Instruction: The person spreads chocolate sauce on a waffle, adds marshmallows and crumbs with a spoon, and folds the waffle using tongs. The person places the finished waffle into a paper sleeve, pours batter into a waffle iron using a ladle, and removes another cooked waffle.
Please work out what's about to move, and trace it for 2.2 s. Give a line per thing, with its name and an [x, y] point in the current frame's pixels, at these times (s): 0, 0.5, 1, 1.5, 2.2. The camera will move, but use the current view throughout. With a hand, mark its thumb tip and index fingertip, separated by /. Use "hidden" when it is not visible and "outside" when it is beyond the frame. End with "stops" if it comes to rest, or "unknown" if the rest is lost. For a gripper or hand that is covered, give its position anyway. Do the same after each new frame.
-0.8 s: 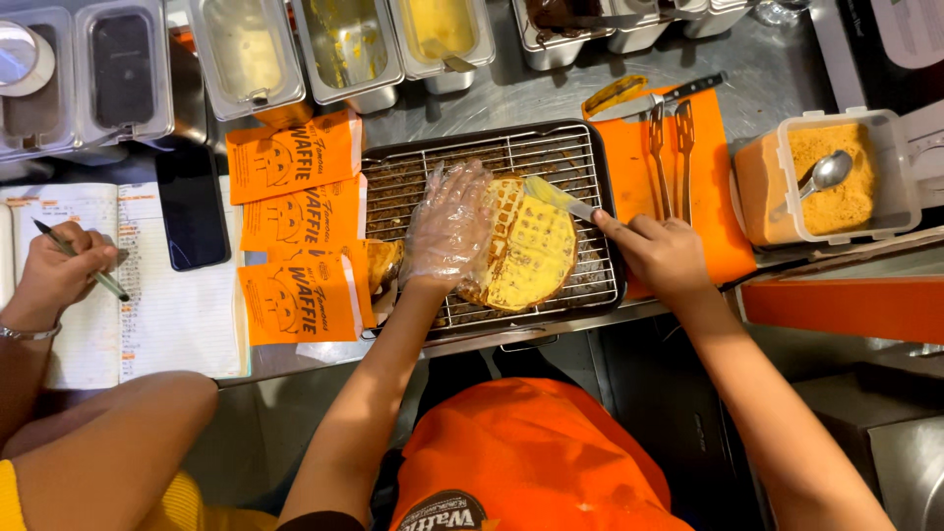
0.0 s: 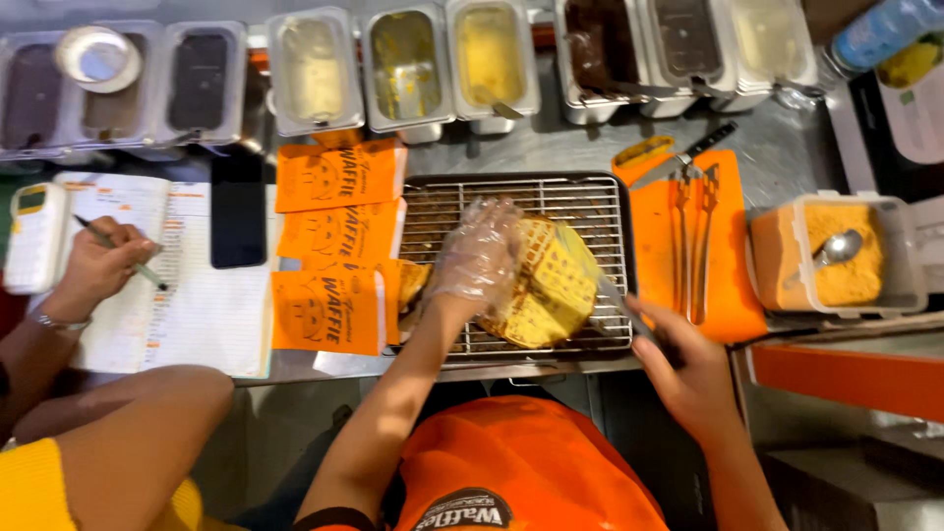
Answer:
small spreading spatula: [619, 302] [403, 82] [448, 82] hidden hidden
metal tongs: [692, 243] [692, 243] [714, 224] outside outside
left hand: [509, 256]/[517, 208] [487, 286]/[489, 242] [638, 292]/[659, 257] [842, 449]/[875, 427] outside
right hand: [639, 340]/[636, 303] [402, 120]/[413, 75] [670, 254]/[690, 245] outside outside

